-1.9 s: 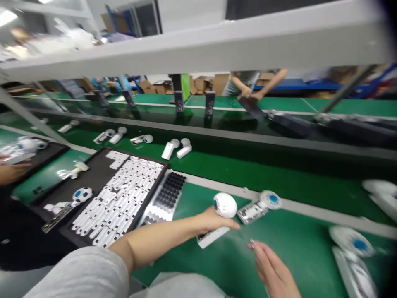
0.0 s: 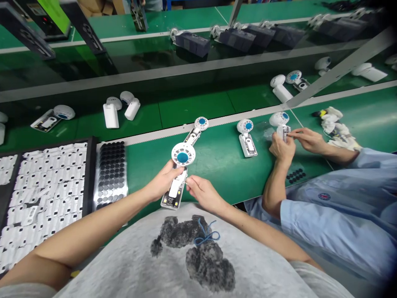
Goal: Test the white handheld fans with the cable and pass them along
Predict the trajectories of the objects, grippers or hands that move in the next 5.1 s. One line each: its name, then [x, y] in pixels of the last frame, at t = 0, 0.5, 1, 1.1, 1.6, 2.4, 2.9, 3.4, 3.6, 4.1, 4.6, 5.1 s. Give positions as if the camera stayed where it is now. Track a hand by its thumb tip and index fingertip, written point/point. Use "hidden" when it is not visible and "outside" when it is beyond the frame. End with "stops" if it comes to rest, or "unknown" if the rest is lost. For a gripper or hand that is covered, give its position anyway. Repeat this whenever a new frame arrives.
white charging cable: [187, 180] [209, 178] [218, 172] [219, 171] [213, 154] [202, 143] [198, 160] [196, 168] [201, 170] [194, 151] [201, 146] [191, 156]
white handheld fan: [178, 174] [204, 171] [198, 137] [205, 137] [214, 135] stops
white handheld fan: [130, 105] [130, 105] [130, 105] [130, 105] [151, 103] [182, 132] [188, 154] [187, 164] [175, 151] [196, 141] [200, 135] [200, 135]
white handheld fan: [112, 113] [112, 113] [112, 113] [112, 113] [112, 113] [112, 113] [112, 113] [112, 113] [112, 113] [112, 113] [171, 105] [156, 138]
left hand: [185, 168]/[185, 162] [208, 166]/[207, 161] [201, 132]/[200, 130] [207, 135]/[204, 133] [157, 89]/[155, 95] [190, 126]/[191, 128] [200, 153]/[197, 148] [194, 163]/[194, 156] [181, 150]/[180, 146] [196, 135]/[189, 126] [177, 95]/[175, 100] [160, 142]/[155, 134]
right hand: [188, 177]/[189, 191] [210, 177]/[212, 190] unknown

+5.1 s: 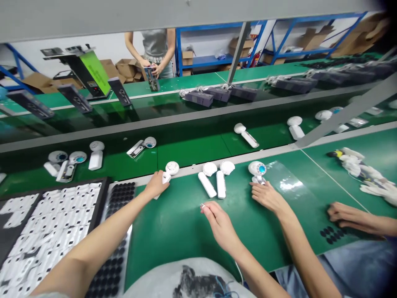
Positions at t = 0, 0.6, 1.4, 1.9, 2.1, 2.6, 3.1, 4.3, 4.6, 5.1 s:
white charging cable: [202, 206] [193, 225] [191, 234] [210, 223] [221, 201] [208, 190] [207, 186] [199, 216] [211, 208] [197, 190]
white handheld fan: [166, 177] [174, 240] [179, 249] [177, 218] [163, 188] [206, 177] stops
white handheld fan: [141, 147] [141, 147] [141, 147] [141, 147] [141, 147] [141, 147] [178, 136] [192, 214] [166, 183] [197, 181]
left hand: [170, 184]/[165, 175] [179, 202]/[188, 202] [191, 219]/[189, 222] [176, 200]/[174, 204] [167, 181]/[165, 184] [208, 173]/[201, 178] [179, 140]/[176, 137] [195, 204]/[193, 196] [172, 178]/[170, 181] [181, 164]/[177, 161]
right hand: [206, 207]/[201, 214] [198, 226]/[193, 235] [190, 236]/[190, 248] [214, 221]/[215, 233] [222, 201]/[220, 210] [210, 187]/[207, 194] [210, 185]/[207, 191] [199, 217]/[199, 228] [212, 208]/[211, 217] [198, 191]/[195, 195]

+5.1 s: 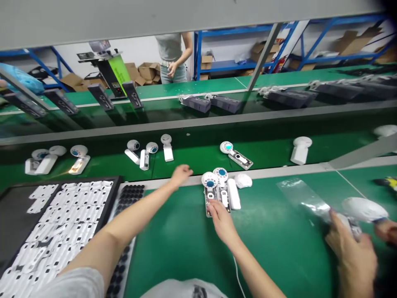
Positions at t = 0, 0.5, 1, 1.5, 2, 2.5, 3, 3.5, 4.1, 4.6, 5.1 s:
white charging cable: [209, 203] [217, 206] [202, 223] [205, 252] [205, 255] [204, 259] [208, 256] [252, 224] [256, 208] [274, 223] [223, 231]
white handheld fan: [167, 147] [178, 145] [189, 219] [197, 255] [199, 258] [197, 252] [202, 257] [238, 209] [249, 200] [256, 204] [256, 204]
white handheld fan: [147, 156] [147, 156] [147, 156] [147, 156] [147, 156] [147, 156] [147, 156] [147, 156] [197, 150] [185, 162] [164, 218]
white handheld fan: [132, 151] [132, 151] [132, 151] [132, 151] [132, 151] [132, 151] [132, 151] [132, 151] [132, 151] [177, 153] [160, 200]
left hand: [193, 172]/[189, 167] [179, 146]/[179, 145] [191, 196]/[199, 204] [202, 223]/[207, 225] [206, 230]/[206, 228] [200, 224]/[206, 229] [215, 241]/[211, 240] [254, 206]/[246, 206] [199, 150]/[183, 148] [185, 165]/[182, 164] [162, 224]/[159, 213]
right hand: [210, 205]/[206, 208] [218, 204]/[215, 213] [205, 225]/[200, 235] [205, 256]/[201, 266] [206, 259]/[206, 275] [206, 263]/[203, 275] [205, 260]/[208, 278] [242, 227]/[244, 218] [242, 207]/[255, 200] [258, 219]/[270, 212] [228, 237]/[220, 227]

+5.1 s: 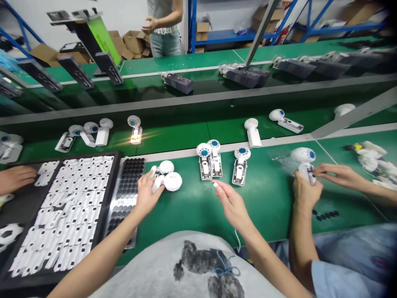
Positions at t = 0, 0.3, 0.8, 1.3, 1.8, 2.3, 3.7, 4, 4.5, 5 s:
white charging cable: [215, 185] [193, 194] [194, 200] [197, 199] [199, 203] [209, 204] [216, 196] [238, 194] [238, 170] [238, 166]
white handheld fan: [165, 182] [167, 181] [183, 193] [190, 193] [193, 199] [199, 196] [213, 190] [198, 162] [240, 166] [245, 159]
white handheld fan: [135, 130] [135, 130] [135, 130] [135, 130] [135, 130] [135, 130] [135, 130] [135, 130] [135, 130] [200, 119]
left hand: [163, 186]/[160, 179] [173, 176]/[178, 170] [191, 185]/[191, 180] [197, 188]/[196, 180] [198, 194]/[197, 185] [198, 184]/[195, 179] [219, 188]/[216, 181] [207, 165]/[204, 160] [212, 135]/[205, 131] [201, 130]/[197, 132]
right hand: [218, 187]/[213, 183] [197, 197]/[195, 202] [195, 200]/[196, 210] [199, 200]/[200, 209] [200, 204]/[199, 213] [215, 201]/[215, 211] [216, 195]/[213, 205] [236, 192]/[235, 202] [231, 172]/[234, 168] [232, 164]/[232, 164]

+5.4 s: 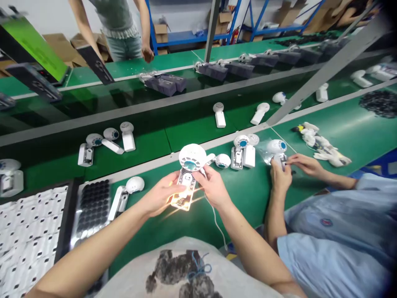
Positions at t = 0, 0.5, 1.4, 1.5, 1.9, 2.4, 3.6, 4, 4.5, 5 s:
white charging cable: [203, 171] [205, 192] [192, 195] [191, 195] [185, 196] [187, 199] [201, 171] [192, 168] [182, 186] [181, 194]
white handheld fan: [187, 177] [185, 210] [172, 197] [170, 195] [171, 189] [179, 194] [204, 156] stops
white handheld fan: [128, 136] [128, 136] [128, 136] [128, 136] [128, 136] [128, 136] [171, 122] [174, 148] [169, 181] [171, 191]
left hand: [189, 186]/[191, 174] [186, 212]/[190, 193] [173, 197]/[178, 189] [171, 192]/[177, 187] [173, 187]/[178, 182] [181, 190]/[182, 187] [179, 123]/[172, 119] [174, 143]/[180, 145] [176, 169]/[180, 172] [178, 177]/[177, 178]
right hand: [193, 172]/[191, 164] [191, 196]/[188, 183] unknown

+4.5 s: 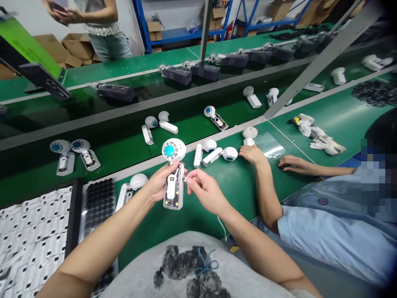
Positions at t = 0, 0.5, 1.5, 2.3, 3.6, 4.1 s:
white charging cable: [186, 179] [186, 187] [196, 170] [186, 186] [185, 186] hidden
white handheld fan: [174, 173] [176, 183] [193, 162] [197, 164] stops
white handheld fan: [167, 123] [167, 123] [183, 116] [173, 180] hidden [183, 168]
white handheld fan: [149, 130] [149, 130] [149, 130] [149, 130] [149, 130] [193, 110]
left hand: [180, 162]/[183, 165] [182, 170]/[181, 172] [188, 117]/[185, 114] [186, 174]/[185, 170] unknown
right hand: [187, 179]/[187, 183] [190, 188]/[191, 192] [196, 170]/[195, 172] [186, 186]/[187, 190] [185, 184]/[184, 188] unknown

